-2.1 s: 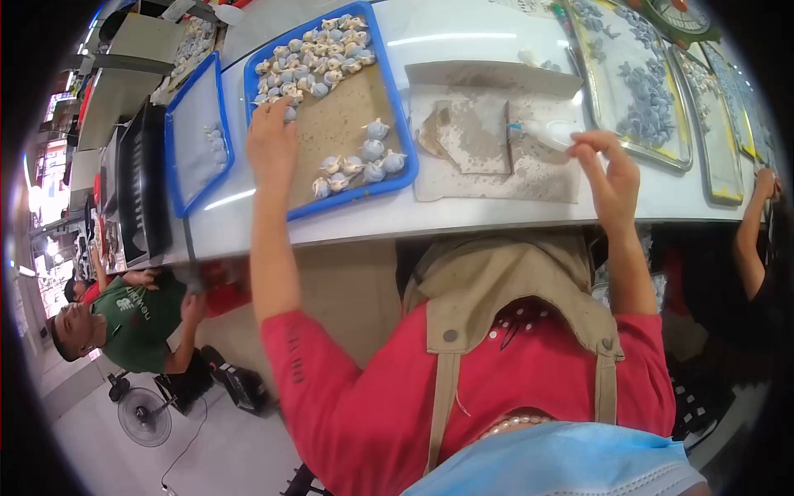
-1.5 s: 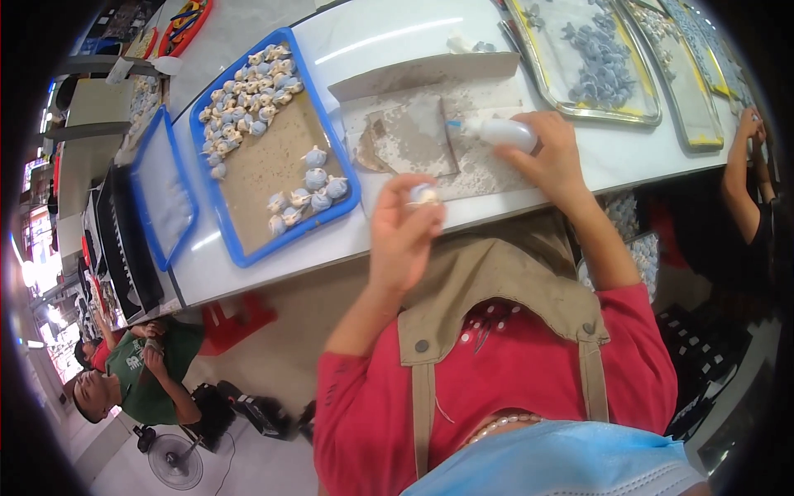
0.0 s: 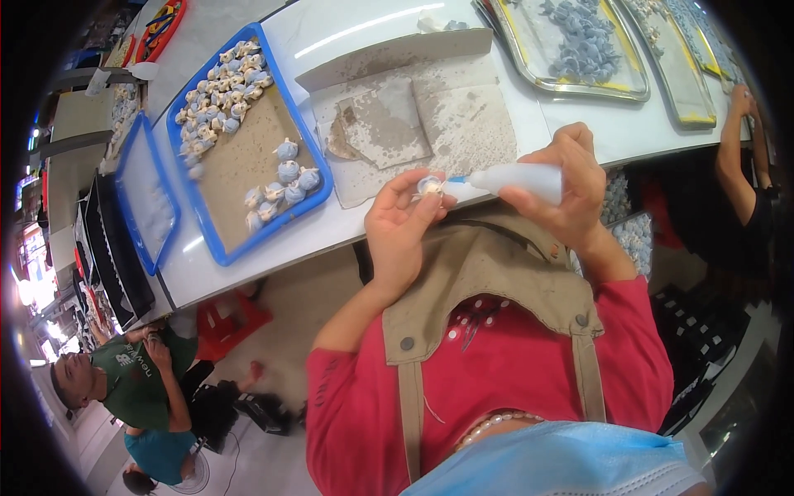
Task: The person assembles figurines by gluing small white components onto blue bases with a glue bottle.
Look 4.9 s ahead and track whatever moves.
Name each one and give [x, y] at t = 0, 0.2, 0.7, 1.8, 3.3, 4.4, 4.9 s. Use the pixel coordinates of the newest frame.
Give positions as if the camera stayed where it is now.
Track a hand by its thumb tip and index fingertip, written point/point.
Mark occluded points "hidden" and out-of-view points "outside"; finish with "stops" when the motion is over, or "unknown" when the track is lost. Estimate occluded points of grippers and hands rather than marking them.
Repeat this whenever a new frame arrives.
white glue bottle with blue nozzle: [519, 182] [516, 182] [511, 129] [477, 93] stops
blue and cream figurine head: [431, 187] [428, 187] [420, 185] [454, 193] [452, 198] [468, 217] [223, 209]
small blue figurine hair piece: hidden hidden hidden [540, 51] [456, 196] [470, 217] [223, 208]
right hand: [503, 186]/[529, 166] [500, 185]/[526, 165] [501, 135]/[519, 116] [553, 43]/[549, 29] [474, 196]/[472, 165] [477, 235]/[461, 195] [474, 179]/[456, 141]

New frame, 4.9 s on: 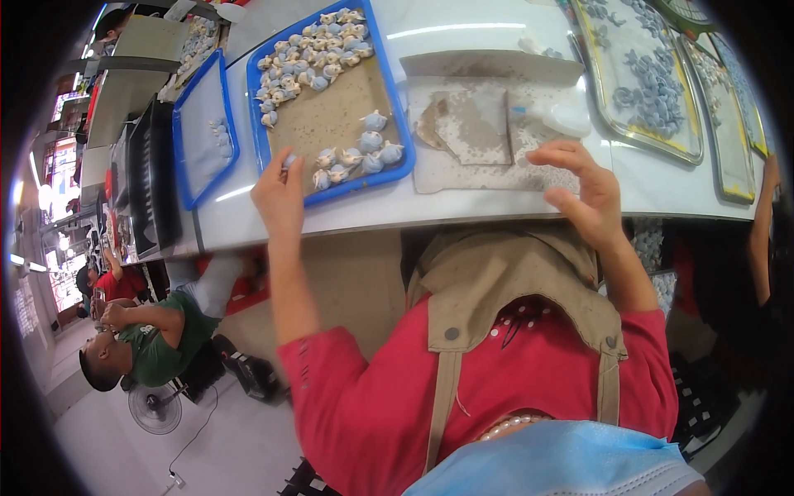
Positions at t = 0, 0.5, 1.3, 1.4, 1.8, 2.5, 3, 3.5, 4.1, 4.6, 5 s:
white glue bottle with blue nozzle: [561, 119] [561, 119] [596, 195] [596, 205] [584, 214] [587, 210] [596, 183] [559, 119] stops
blue and cream figurine head: [289, 161] [306, 168] stops
blue and cream figurine head: [269, 119] [270, 119] [518, 189] [516, 193] [510, 198] [509, 197] [497, 193] [502, 191] [515, 190] [515, 188] [512, 194]
small blue figurine hair piece: hidden hidden hidden hidden hidden hidden hidden hidden [601, 108] [503, 192] [500, 197]
left hand: [300, 158]/[290, 149] [272, 125]/[266, 106] [519, 206]/[514, 173] [518, 208]/[512, 176] [515, 213]/[509, 182] [510, 208]/[503, 182] [497, 203]/[493, 178] [497, 208]/[496, 174] [516, 206]/[514, 170] [509, 197]/[511, 166] [512, 206]/[513, 174]
right hand: [547, 194]/[540, 157] [591, 117]/[588, 100] [589, 197]/[605, 175] [584, 210]/[605, 191] [566, 219]/[595, 196] [571, 211]/[598, 196] [578, 188]/[599, 176] [603, 118]/[604, 106] [606, 120]/[605, 97] [525, 203]/[531, 183] [530, 206]/[536, 204]

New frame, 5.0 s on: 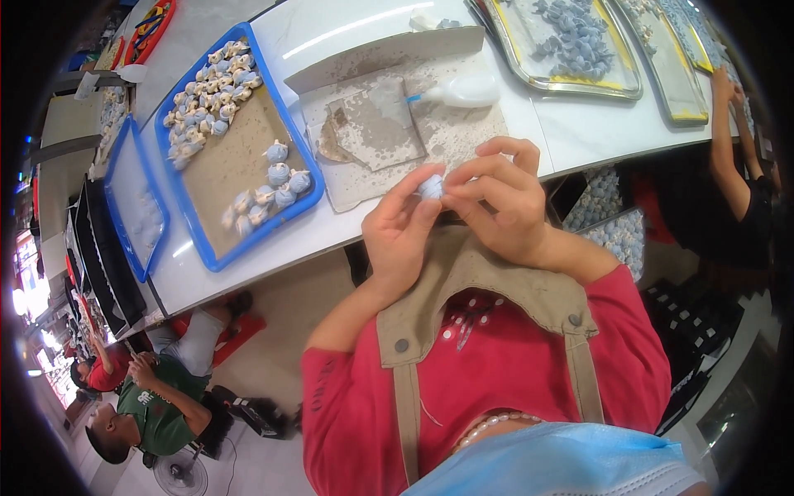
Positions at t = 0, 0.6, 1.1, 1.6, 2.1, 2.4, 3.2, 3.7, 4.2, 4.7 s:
white glue bottle with blue nozzle: [464, 92] [464, 92] [464, 92] [464, 92] [464, 92] [464, 92] [516, 138] [513, 192] [517, 182] [517, 183]
blue and cream figurine head: [432, 188] [438, 197] [450, 210] [461, 217] [289, 227] [220, 234] stops
blue and cream figurine head: hidden hidden hidden hidden [181, 162] [182, 156] [436, 187] [432, 196] stops
small blue figurine hair piece: [432, 187] [432, 199] [437, 214] [461, 215] [297, 219] [226, 225] hidden hidden hidden hidden
left hand: [435, 201]/[429, 166] [442, 206]/[438, 172] [459, 222]/[463, 187] [457, 227]/[461, 201] [215, 206]/[215, 215] [185, 162]/[175, 147] [440, 198]/[432, 166] [440, 205]/[428, 173] stops
right hand: [455, 196]/[459, 193] [460, 193]/[464, 169] [470, 222]/[448, 178] [468, 232]/[448, 195] [484, 186]/[461, 150] [490, 141]/[476, 119] [511, 145]/[521, 119] [496, 201]/[520, 168] [498, 191]/[524, 165] [498, 190]/[524, 167]

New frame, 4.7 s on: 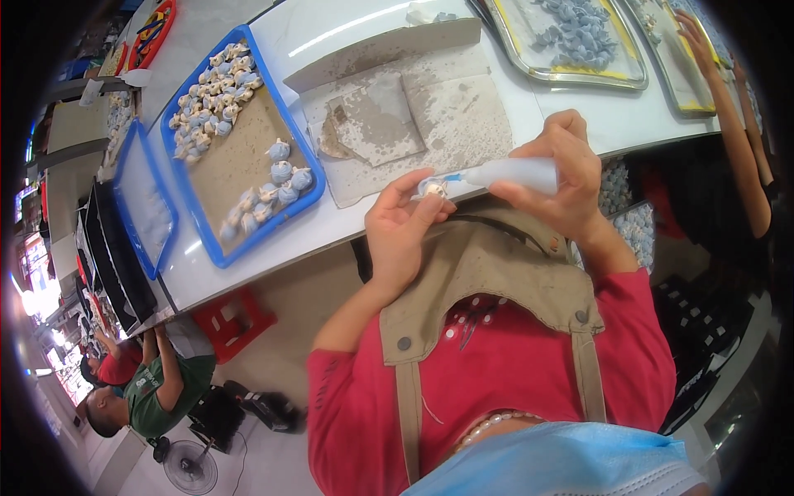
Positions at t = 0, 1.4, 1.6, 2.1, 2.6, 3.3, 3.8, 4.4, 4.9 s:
white glue bottle with blue nozzle: [515, 175] [466, 80] stops
blue and cream figurine head: [433, 190] [432, 174] [430, 168] [426, 178] [430, 184] [451, 199] [456, 206] [294, 223] [219, 235]
small blue figurine hair piece: hidden [534, 44] [471, 143] [427, 178] [430, 183] [454, 199] [460, 206] hidden hidden
left hand: [436, 196]/[428, 169] [440, 193]/[427, 155] [443, 192]/[422, 148] [432, 191]/[420, 154] [436, 193]/[431, 162] [456, 214]/[454, 177] [461, 218]/[465, 192] [219, 199]/[210, 197] [204, 156]/[193, 144]
right hand: [497, 182]/[522, 158] [536, 51]/[523, 36] [494, 140]/[481, 131] [449, 189]/[447, 172] [455, 189]/[451, 180] [468, 216]/[442, 170] [472, 217]/[451, 181] [469, 189]/[446, 154] [488, 66]/[484, 51]

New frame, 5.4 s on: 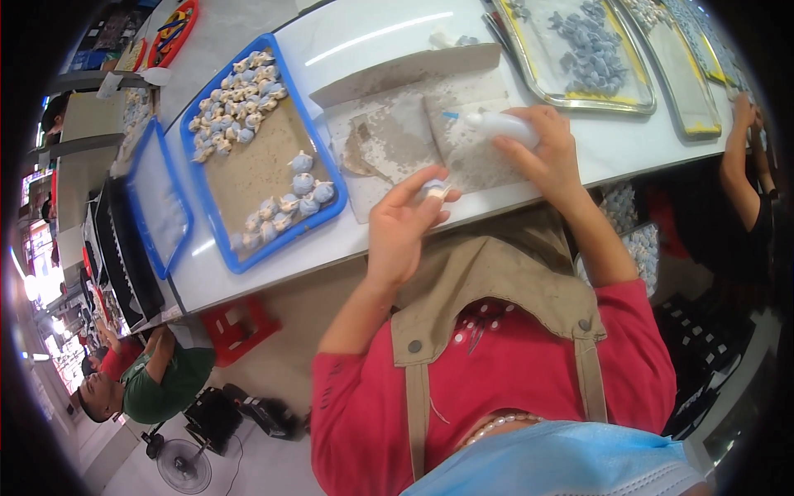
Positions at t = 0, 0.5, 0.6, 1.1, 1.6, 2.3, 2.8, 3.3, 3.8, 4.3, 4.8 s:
white glue bottle with blue nozzle: [502, 129] [533, 200] [529, 203] [520, 202] [526, 198] [508, 138] [492, 116] stops
blue and cream figurine head: [434, 191] [446, 199] [447, 200] [445, 201] [443, 201] [432, 199] [444, 205] [450, 193] [455, 199] [453, 204] [452, 209]
small blue figurine hair piece: hidden hidden hidden hidden hidden hidden hidden [514, 138] [454, 199] [455, 203] [459, 207]
left hand: [438, 198]/[433, 171] [455, 211]/[444, 180] [456, 214]/[446, 181] [453, 217]/[442, 183] [451, 211]/[443, 184] [442, 211]/[432, 181] [450, 215]/[446, 183] [460, 206]/[451, 171] [459, 211]/[449, 174] [459, 213]/[455, 181] [465, 221]/[460, 190]
right hand: [499, 144]/[512, 115] [516, 208]/[538, 182] [514, 210]/[537, 180] [504, 208]/[530, 185] [510, 203]/[534, 182] [501, 138]/[515, 126] [571, 63]/[575, 43] [521, 142]/[508, 112] [477, 212]/[452, 192] [478, 213]/[480, 204] [480, 219]/[480, 208]

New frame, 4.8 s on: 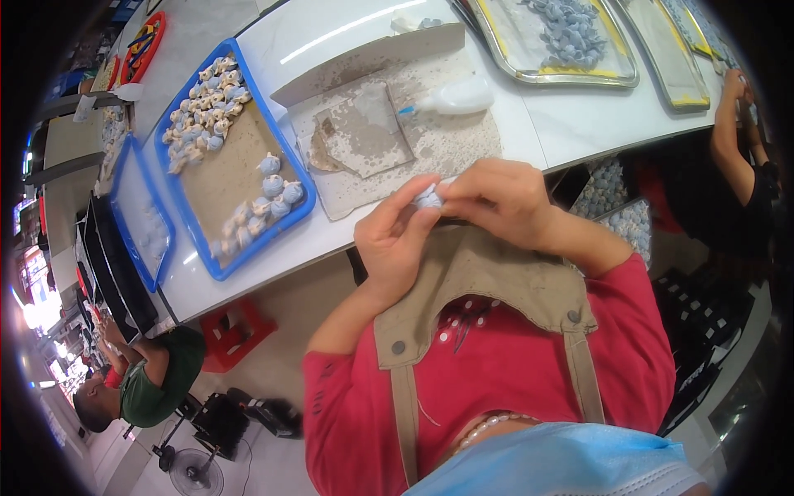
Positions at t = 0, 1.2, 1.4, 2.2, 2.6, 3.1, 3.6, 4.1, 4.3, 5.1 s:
white glue bottle with blue nozzle: [457, 98] [457, 98] [457, 98] [457, 98] [457, 98] [457, 98] [457, 98] [465, 106] [479, 112] [497, 197]
blue and cream figurine head: [428, 198] [444, 212] [443, 213] [439, 216] [446, 218] [436, 220] [217, 255] stops
blue and cream figurine head: hidden hidden hidden hidden hidden [171, 170] [171, 170] [284, 165] [400, 189] [415, 204]
small blue figurine hair piece: [428, 197] [444, 212] [444, 214] [440, 217] [448, 218] [435, 221] hidden hidden hidden hidden
left hand: [437, 211]/[429, 179] [444, 225]/[443, 194] [443, 227]/[444, 202] [443, 234]/[437, 193] [448, 232]/[447, 204] [431, 229]/[429, 199] [213, 184]/[203, 188] [281, 169]/[283, 145] [389, 192]/[403, 164] [432, 211]/[418, 177]
right hand: [451, 208]/[449, 197] [451, 219]/[425, 185] [449, 221]/[422, 190] [448, 224]/[426, 186] [454, 231]/[434, 197] [450, 226]/[423, 192] [496, 116]/[488, 114] [472, 116]/[477, 88] [479, 124]/[489, 100] [482, 204]/[505, 172]

